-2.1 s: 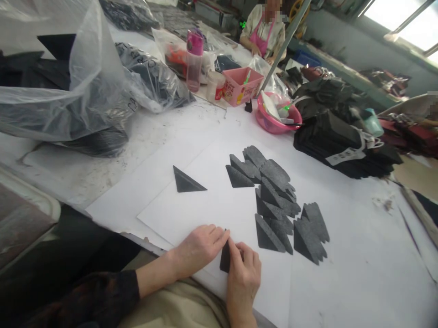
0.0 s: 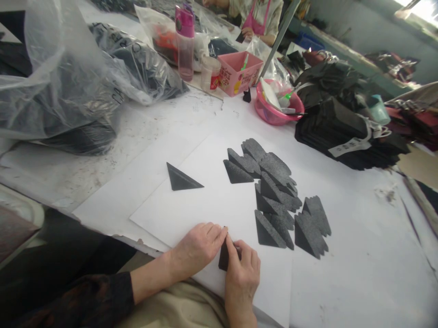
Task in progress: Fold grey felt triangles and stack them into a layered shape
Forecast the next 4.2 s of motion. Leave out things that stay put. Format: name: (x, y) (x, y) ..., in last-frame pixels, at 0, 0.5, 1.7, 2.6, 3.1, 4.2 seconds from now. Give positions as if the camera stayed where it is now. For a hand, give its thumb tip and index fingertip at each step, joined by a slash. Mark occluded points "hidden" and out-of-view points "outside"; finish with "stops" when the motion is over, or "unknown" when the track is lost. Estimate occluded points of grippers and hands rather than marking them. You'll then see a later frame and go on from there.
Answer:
dark grey felt triangle: (224, 257) (219, 249) (223, 252) (225, 256) (228, 258) (229, 248)
left hand: (219, 238)/(227, 229) (215, 230)/(222, 222) (217, 240)/(228, 232) (221, 246)/(230, 239) (222, 248)/(231, 242) (227, 256)/(236, 252)
right hand: (231, 251)/(229, 235) (227, 245)/(225, 230) (234, 255)/(231, 246) (234, 261)/(232, 252) (238, 271)/(233, 259) (240, 270)/(236, 260)

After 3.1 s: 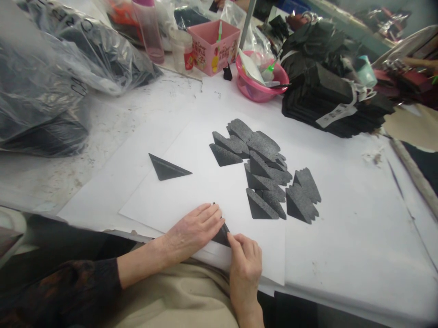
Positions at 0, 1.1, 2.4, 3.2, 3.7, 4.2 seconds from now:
dark grey felt triangle: (222, 234) (223, 226) (217, 217) stops
left hand: (216, 227)/(224, 220) (222, 233)/(229, 228) (227, 242)/(235, 237) (227, 243)/(235, 238) (227, 244)/(236, 239) (224, 246)/(236, 238)
right hand: (234, 244)/(228, 235) (236, 243)/(230, 235) (239, 248)/(235, 241) (240, 250)/(237, 245) (240, 251)/(236, 246) (244, 256)/(238, 245)

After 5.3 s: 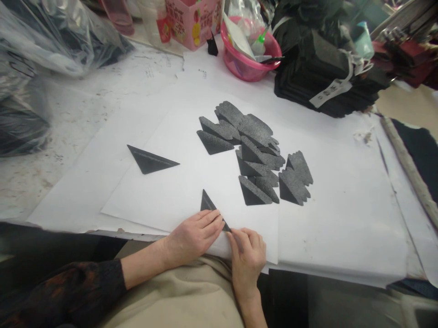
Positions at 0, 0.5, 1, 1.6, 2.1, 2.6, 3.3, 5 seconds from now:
dark grey felt triangle: (210, 207) (205, 206) (217, 239) (215, 240) (215, 238) (215, 234) (212, 230) (152, 145)
left hand: (218, 233)/(227, 226) (219, 230)/(228, 225) (226, 241)/(225, 246) (227, 248)/(224, 250) (210, 228)/(202, 232) (210, 220)/(199, 223) (207, 210)/(197, 219) (174, 181)/(170, 181)
right hand: (231, 234)/(232, 231) (229, 234)/(231, 235) (233, 246)/(232, 243) (232, 248)/(231, 243) (243, 242)/(238, 247) (239, 237)/(233, 240) (235, 239)/(231, 246) (262, 204)/(266, 196)

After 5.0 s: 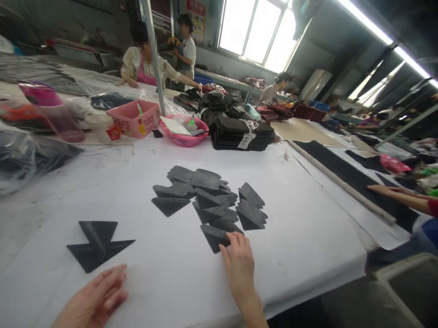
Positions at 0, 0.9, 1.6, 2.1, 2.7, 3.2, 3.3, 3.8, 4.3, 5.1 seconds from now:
dark grey felt triangle: (215, 238) (203, 285) (199, 288) (198, 290) (198, 291) (197, 291) (197, 291) (191, 290) (190, 288) (187, 285)
left hand: (124, 265)/(122, 266) (198, 304)/(201, 299) (193, 269)/(188, 276) (189, 272)/(194, 267) (190, 274)/(193, 269) (190, 276)/(193, 270) (190, 276)/(193, 271) (183, 275)/(187, 268) (180, 274)/(186, 265) (176, 273)/(186, 263)
right hand: (224, 245)/(225, 236) (206, 273)/(208, 273) (204, 276)/(201, 272) (206, 278)/(198, 273) (207, 278)/(198, 273) (206, 278)/(197, 273) (207, 278)/(198, 273) (200, 276)/(193, 271) (198, 274)/(192, 272) (200, 279)/(194, 275)

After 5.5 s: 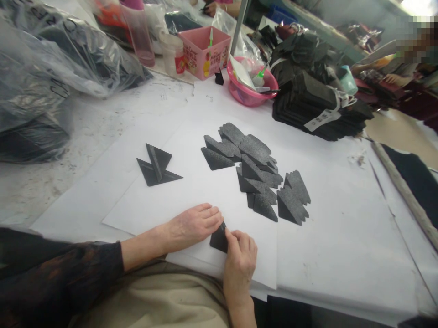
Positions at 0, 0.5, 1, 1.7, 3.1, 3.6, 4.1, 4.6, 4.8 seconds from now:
dark grey felt triangle: (220, 238) (221, 241) (224, 242) (226, 241) (221, 223) stops
left hand: (215, 226)/(223, 222) (216, 229)/(226, 225) (221, 235)/(229, 233) (223, 238)/(229, 238) (229, 251)/(235, 248) (228, 254)/(234, 253) (227, 255)/(237, 252) stops
right hand: (229, 238)/(225, 230) (233, 246)/(228, 240) (234, 249)/(233, 244) (236, 252)/(233, 246) (240, 262)/(238, 257) (240, 263)/(236, 257) (241, 266)/(238, 259) (242, 270)/(236, 259) (245, 271)/(241, 260)

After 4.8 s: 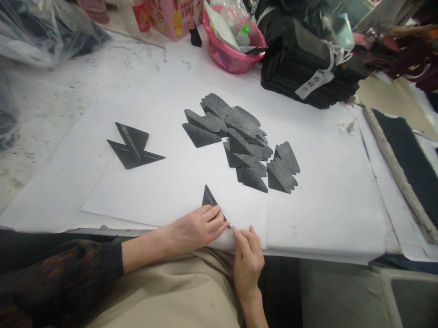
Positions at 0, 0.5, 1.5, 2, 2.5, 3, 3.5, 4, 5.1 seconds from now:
dark grey felt triangle: (211, 200) (210, 200) (212, 205) (212, 204) (212, 206) (209, 207) (206, 214) (141, 138) (143, 135)
dark grey felt triangle: (253, 179) (253, 179) (253, 179) (253, 179) (253, 179) (253, 179) (253, 179) (252, 178) (237, 181)
left hand: (217, 228)/(228, 223) (217, 229)/(228, 223) (211, 219)/(220, 215) (210, 219)/(218, 213) (210, 218)/(214, 215) (209, 213)/(216, 208) (189, 204)/(197, 209) (135, 154)/(128, 134) (225, 151)/(227, 156)
right hand: (237, 238)/(232, 228) (234, 236)/(229, 227) (236, 237)/(233, 230) (226, 229)/(222, 217) (227, 224)/(229, 218) (218, 214)/(217, 215) (229, 215)/(222, 215) (254, 185)/(260, 179) (246, 182)/(245, 175)

